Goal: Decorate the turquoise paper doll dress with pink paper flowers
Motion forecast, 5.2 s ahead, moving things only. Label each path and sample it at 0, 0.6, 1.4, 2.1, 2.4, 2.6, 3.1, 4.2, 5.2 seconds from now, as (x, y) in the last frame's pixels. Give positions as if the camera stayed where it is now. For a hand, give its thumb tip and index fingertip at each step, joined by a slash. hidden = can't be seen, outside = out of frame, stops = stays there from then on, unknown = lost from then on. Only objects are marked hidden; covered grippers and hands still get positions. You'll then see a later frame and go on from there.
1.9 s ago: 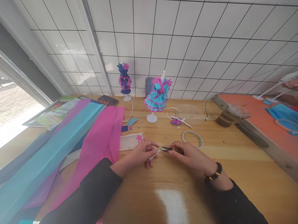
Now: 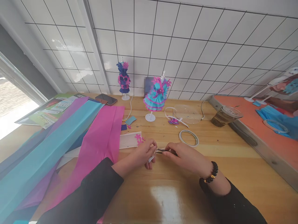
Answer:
black and yellow thread snips: (168, 151) (163, 152) (166, 152) (166, 152) (167, 152) (169, 152) (167, 157) (165, 161) (176, 173)
right hand: (166, 152)/(167, 155) (163, 152)/(167, 155) (163, 152)/(167, 155) (164, 151)/(167, 154) (164, 153)/(166, 154) (165, 153)/(164, 152) (166, 160)/(164, 154) (173, 168)/(167, 161) (186, 144)/(186, 146)

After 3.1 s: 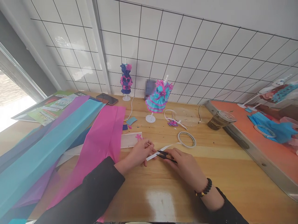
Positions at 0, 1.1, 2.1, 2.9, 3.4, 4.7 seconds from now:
black and yellow thread snips: (168, 157) (166, 160) (175, 172) stops
white tape roll: (187, 139) (187, 139) (187, 139) (195, 136) stops
short strip of white tape: (152, 156) (157, 157) (154, 153) (158, 143) (155, 143) (156, 145)
left hand: (156, 145)/(153, 147) (160, 148)/(156, 152) (157, 141)/(152, 144) (153, 139)/(152, 142) (155, 141)/(158, 144) (157, 146)/(158, 147)
right hand: (166, 160)/(164, 153) (173, 167)/(167, 161) (185, 145)/(184, 147) (161, 145)/(159, 143) (160, 144)/(156, 145) (158, 147)/(156, 150)

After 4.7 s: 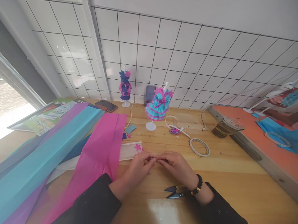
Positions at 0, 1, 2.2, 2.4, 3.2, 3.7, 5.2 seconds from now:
short strip of white tape: (156, 159) (157, 156) (159, 158) (158, 159) (159, 162) (155, 158) (163, 159)
left hand: (157, 160)/(159, 160) (153, 156)/(158, 154) (157, 159)/(162, 169) (157, 161)/(159, 174) (158, 161)/(160, 175) (152, 153)/(162, 164) (149, 143)/(146, 142)
right hand: (158, 160)/(156, 164) (161, 160)/(156, 159) (158, 161)/(158, 161) (157, 163)/(158, 164) (155, 166)/(158, 166) (157, 163)/(154, 158) (165, 152)/(162, 153)

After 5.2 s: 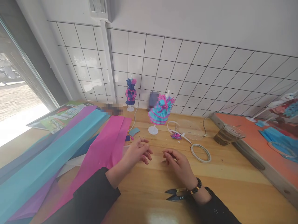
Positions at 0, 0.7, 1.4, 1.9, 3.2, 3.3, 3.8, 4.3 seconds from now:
short strip of white tape: (164, 160) (165, 160) (163, 162) (162, 160) (168, 151) (168, 150) (173, 135) (166, 118)
large pink paper sheet: (102, 153) (96, 169) (81, 167) hidden (76, 159) stops
left hand: (151, 144)/(149, 143) (100, 138)/(89, 127) (93, 131)/(91, 112) unknown
right hand: (166, 153)/(164, 155) (166, 156)/(163, 159) (165, 158)/(162, 162) (164, 159)/(160, 161) (170, 148)/(167, 149) (170, 148)/(167, 149) (177, 135)/(173, 136) (172, 122)/(166, 115)

